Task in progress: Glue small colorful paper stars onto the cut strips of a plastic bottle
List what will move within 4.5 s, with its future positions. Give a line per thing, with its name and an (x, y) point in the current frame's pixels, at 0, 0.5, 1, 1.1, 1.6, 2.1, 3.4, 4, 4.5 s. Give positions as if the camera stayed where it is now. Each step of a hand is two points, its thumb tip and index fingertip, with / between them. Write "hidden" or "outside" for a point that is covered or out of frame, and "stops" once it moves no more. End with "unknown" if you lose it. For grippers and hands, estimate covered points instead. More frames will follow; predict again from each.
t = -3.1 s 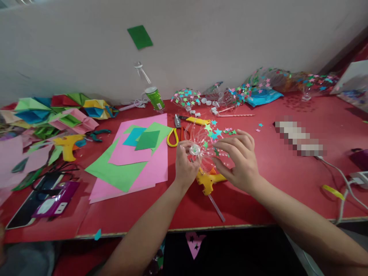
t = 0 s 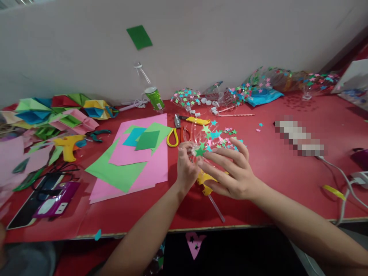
clear plastic bottle top cut into strips with paper stars: (205, 146) (202, 145) (197, 143) (195, 143) (197, 142) (198, 142) (204, 144) stops
right hand: (204, 180)/(197, 171) (213, 175)/(207, 165) (226, 162)/(220, 155) (231, 152)/(226, 148) (222, 151)/(219, 147) (233, 143)/(232, 137) (216, 145)/(215, 146) (220, 145)/(221, 141) (221, 142)/(219, 138)

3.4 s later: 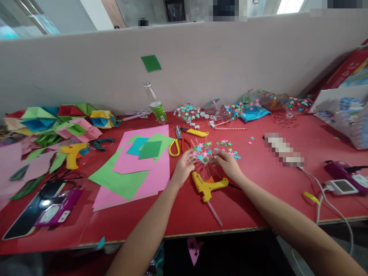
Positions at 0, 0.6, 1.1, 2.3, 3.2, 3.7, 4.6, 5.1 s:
left hand: (193, 167)/(193, 151) (187, 166)/(187, 148) (185, 166)/(185, 148) (172, 154)/(165, 145) (179, 156)/(173, 145) (176, 152)/(171, 147) (176, 152)/(173, 150) (176, 152)/(174, 150)
right hand: (214, 156)/(213, 156) (218, 156)/(218, 153) (218, 154)/(216, 150) (236, 143)/(233, 140) (225, 152)/(224, 154) (228, 164)/(226, 164) (223, 166)/(224, 163) (226, 158)/(228, 164)

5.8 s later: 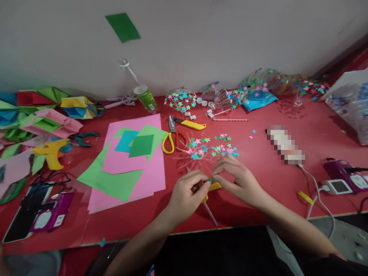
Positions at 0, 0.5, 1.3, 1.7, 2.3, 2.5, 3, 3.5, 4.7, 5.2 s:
yellow hot glue gun: (205, 189) (205, 189) (201, 194) (235, 168) (227, 179) (231, 171) (235, 166) (230, 174) stops
small green paper star: (212, 180) (206, 176) (185, 171) (200, 172) (210, 177) (214, 178) (207, 175) (193, 161) stops
left hand: (209, 181)/(210, 186) (202, 177)/(202, 184) (183, 173)/(184, 176) (196, 175)/(196, 177) (213, 179)/(214, 184) (213, 181)/(217, 185) (208, 178)/(207, 186) (193, 165)/(196, 169) (194, 165)/(198, 169) (193, 168)/(195, 170)
right hand: (214, 175)/(215, 180) (216, 175)/(213, 176) (213, 196)/(205, 193) (223, 176)/(227, 178) (219, 182)/(220, 185) (219, 176)/(224, 180) (221, 172)/(221, 172) (220, 182)/(224, 184) (220, 182)/(230, 188) (220, 180)/(231, 185)

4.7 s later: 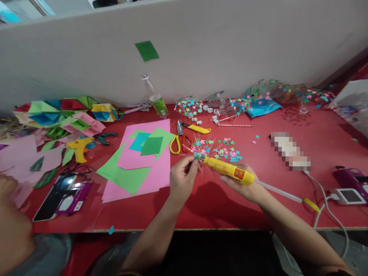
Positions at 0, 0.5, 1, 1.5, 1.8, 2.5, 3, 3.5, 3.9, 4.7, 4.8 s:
yellow hot glue gun: (228, 170) (228, 171) (210, 202) (212, 187) (216, 186) stops
small green paper star: (196, 156) (197, 158) (183, 161) (204, 167) (209, 168) (215, 153) (213, 155) (213, 157) stops
left hand: (197, 160)/(200, 165) (196, 163)/(198, 166) (182, 164)/(185, 167) (204, 170)/(206, 176) (208, 171)/(208, 178) (217, 171)/(217, 155) (214, 168)/(214, 156) (216, 169)/(212, 160) (217, 172)/(212, 162) stops
right hand: (219, 176)/(228, 183) (220, 175)/(230, 181) (221, 199)/(213, 199) (220, 184)/(214, 181) (221, 178)/(218, 176) (223, 153)/(225, 155) (219, 158)/(219, 159) (217, 158)/(217, 160) stops

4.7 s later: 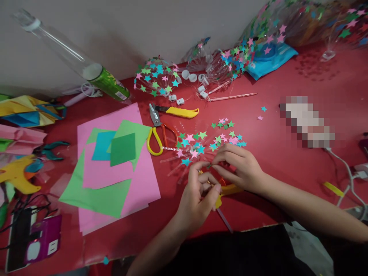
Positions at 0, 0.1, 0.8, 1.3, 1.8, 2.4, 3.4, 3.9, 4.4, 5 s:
clear plastic bottle top cut into strips with paper stars: (193, 150) (193, 150) (194, 151) (199, 150) (199, 150) (201, 149) (205, 144) (205, 143) (203, 143) (201, 143)
left hand: (219, 183)/(210, 167) (219, 183)/(210, 167) (210, 168)/(206, 172) (208, 166)/(206, 171) stops
right hand: (215, 165)/(213, 167) (215, 164)/(213, 167) (213, 168)/(212, 171) (212, 168)/(210, 170) (212, 168)/(210, 169) (211, 170)/(209, 169) (213, 167)/(210, 168) (216, 163)/(210, 158) (231, 153)/(222, 150) (222, 163)/(212, 160)

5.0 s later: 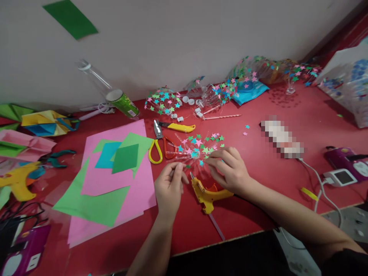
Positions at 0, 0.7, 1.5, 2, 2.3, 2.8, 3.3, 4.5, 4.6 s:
clear plastic bottle top cut into strips with paper stars: (195, 151) (192, 157) (188, 160) (190, 163) (195, 157) stops
left hand: (181, 163)/(184, 167) (182, 164)/(185, 162) (180, 165)/(176, 162) (179, 164)/(173, 169) (173, 163)/(169, 170) (172, 163)/(168, 169) (179, 172)/(167, 162) (183, 172)/(183, 168) (184, 173)/(184, 170)
right hand: (212, 165)/(204, 163) (190, 169)/(188, 165) (191, 166)/(191, 166) (217, 153)/(219, 155) (224, 144)/(226, 147) (225, 149)/(221, 146) (220, 156)/(214, 151) (215, 154)/(211, 155) (216, 152)/(210, 152)

